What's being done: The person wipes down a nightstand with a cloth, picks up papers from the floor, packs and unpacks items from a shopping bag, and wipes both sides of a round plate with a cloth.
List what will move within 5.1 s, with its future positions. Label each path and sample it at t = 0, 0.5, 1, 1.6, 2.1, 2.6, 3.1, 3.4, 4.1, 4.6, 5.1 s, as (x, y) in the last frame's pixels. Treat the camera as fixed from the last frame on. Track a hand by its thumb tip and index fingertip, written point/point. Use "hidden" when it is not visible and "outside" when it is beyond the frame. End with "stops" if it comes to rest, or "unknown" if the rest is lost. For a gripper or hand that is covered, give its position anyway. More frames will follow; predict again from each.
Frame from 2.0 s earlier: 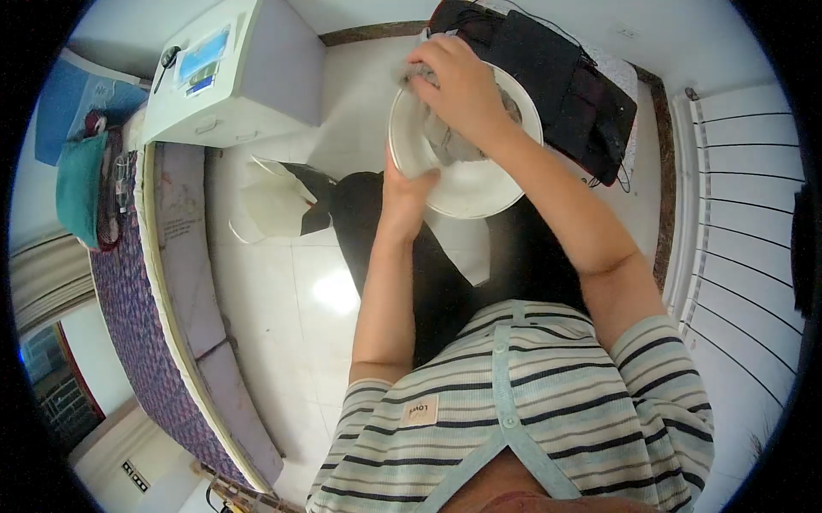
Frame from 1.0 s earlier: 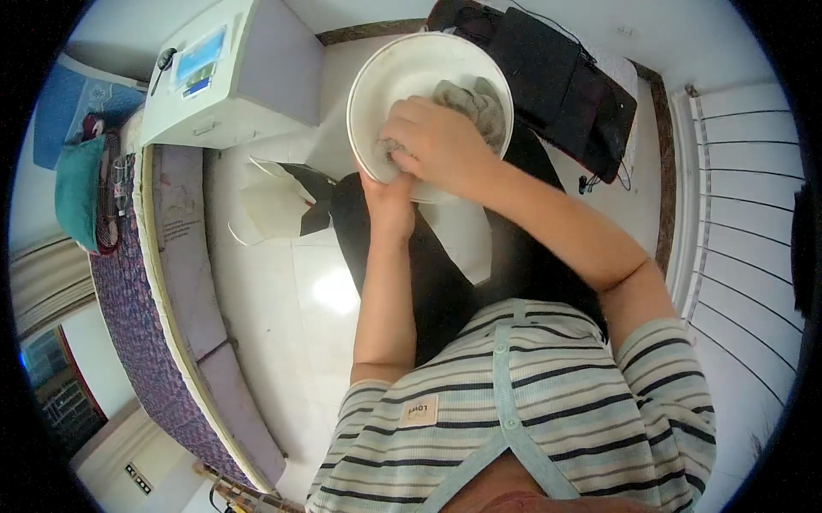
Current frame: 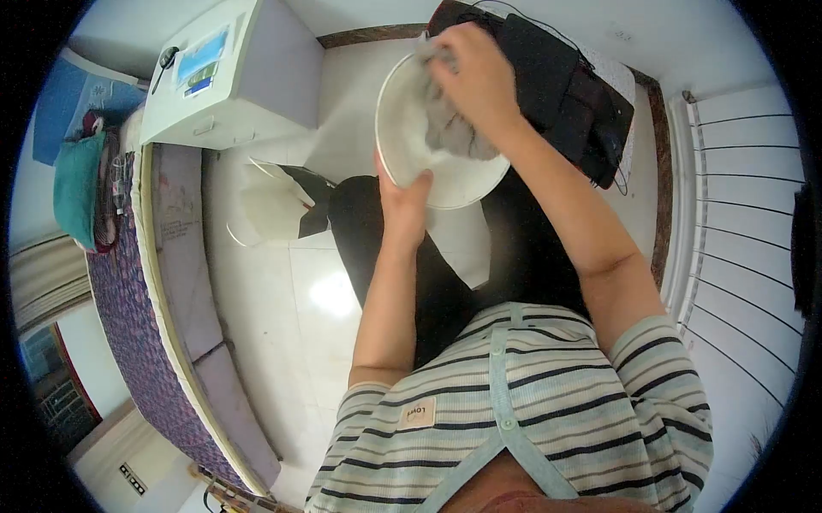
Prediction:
round white plate: (446, 130) (447, 125) (464, 144) (445, 134) (442, 135) (429, 129) (448, 143) (449, 147) (448, 142) (434, 124) (408, 128)
gray cloth: (455, 113) (461, 112) (462, 131) (424, 143) (440, 128) (455, 116) (441, 130) (449, 126) (454, 138) (414, 155) (464, 82)
left hand: (425, 169)/(389, 131) (431, 168)/(393, 129) (429, 150)/(403, 109) (416, 164)/(381, 119) (415, 163)/(380, 125) (403, 159)/(366, 127) (415, 152)/(398, 128) (415, 156)/(399, 130) (408, 160)/(388, 136) (356, 150)/(378, 131) (331, 155)/(347, 136)
right hand: (431, 67)/(433, 50) (456, 47)/(457, 27) (424, 86)/(416, 66) (394, 106)/(399, 88) (408, 66)/(419, 52) (453, 56)/(457, 41) (411, 97)/(403, 78) (431, 83)/(426, 63) (415, 100)/(407, 79) (403, 172)/(384, 129) (482, 94)/(466, 64)

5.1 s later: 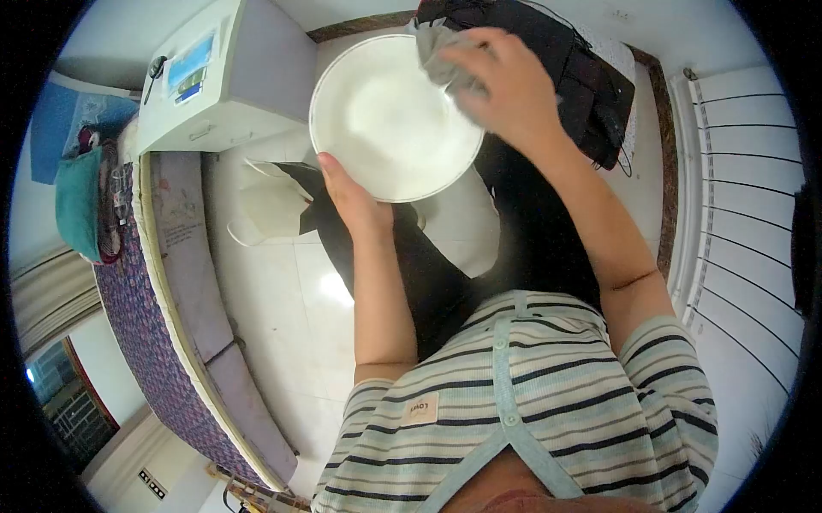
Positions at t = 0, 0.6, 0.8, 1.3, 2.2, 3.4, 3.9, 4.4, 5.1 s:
round white plate: (397, 118) (404, 124) (422, 117) (437, 78) (412, 131) (415, 147) (424, 169) (417, 169) (412, 127)
gray cloth: (450, 67) (490, 98) (505, 93) (403, 164) (432, 55) (466, 67) (390, 120) (386, 79) (501, 73)
left hand: (319, 153)/(336, 131) (367, 135)/(362, 129) (386, 136)/(335, 121) (430, 151)/(413, 115) (394, 177)/(375, 146) (328, 170)/(357, 161) (380, 169)/(392, 170) (365, 178)/(376, 175) (323, 157)/(323, 130)
right hand: (470, 78)/(450, 49) (472, 117)/(487, 50) (493, 95)/(503, 52) (414, 202)/(406, 149) (437, 65)/(414, 21) (455, 57)/(456, 27) (407, 117)/(370, 100) (421, 78)/(394, 51) (477, 48)/(461, 26)

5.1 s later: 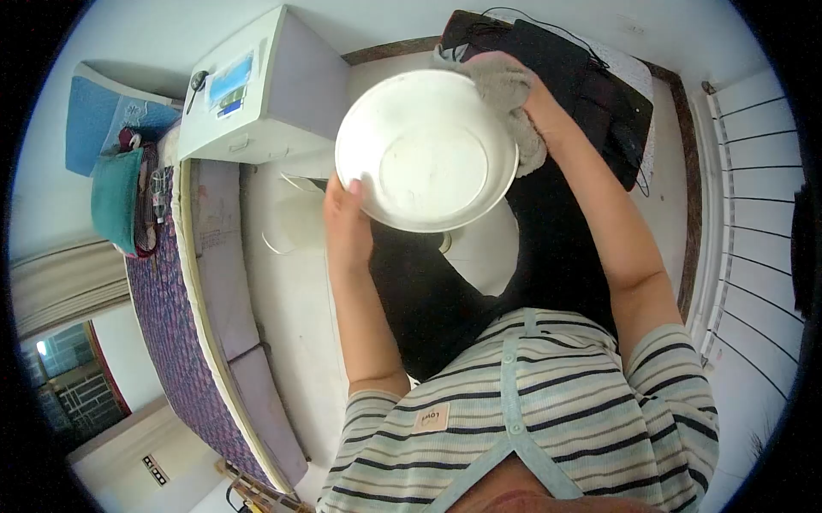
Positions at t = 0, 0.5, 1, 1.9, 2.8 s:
round white plate: (426, 151) (415, 148) (421, 138) (428, 174) (424, 173)
gray cloth: (506, 100) (478, 86) (414, 161) (453, 127) (466, 120)
left hand: (348, 175)/(350, 152) (396, 159)/(390, 144) (421, 182)/(411, 166) (363, 151)/(378, 139) (358, 164)/(362, 147)
right hand: (483, 78)/(468, 57) (464, 109)/(452, 79) (423, 165)/(398, 147) (471, 121)/(422, 94) (472, 122)/(450, 83)

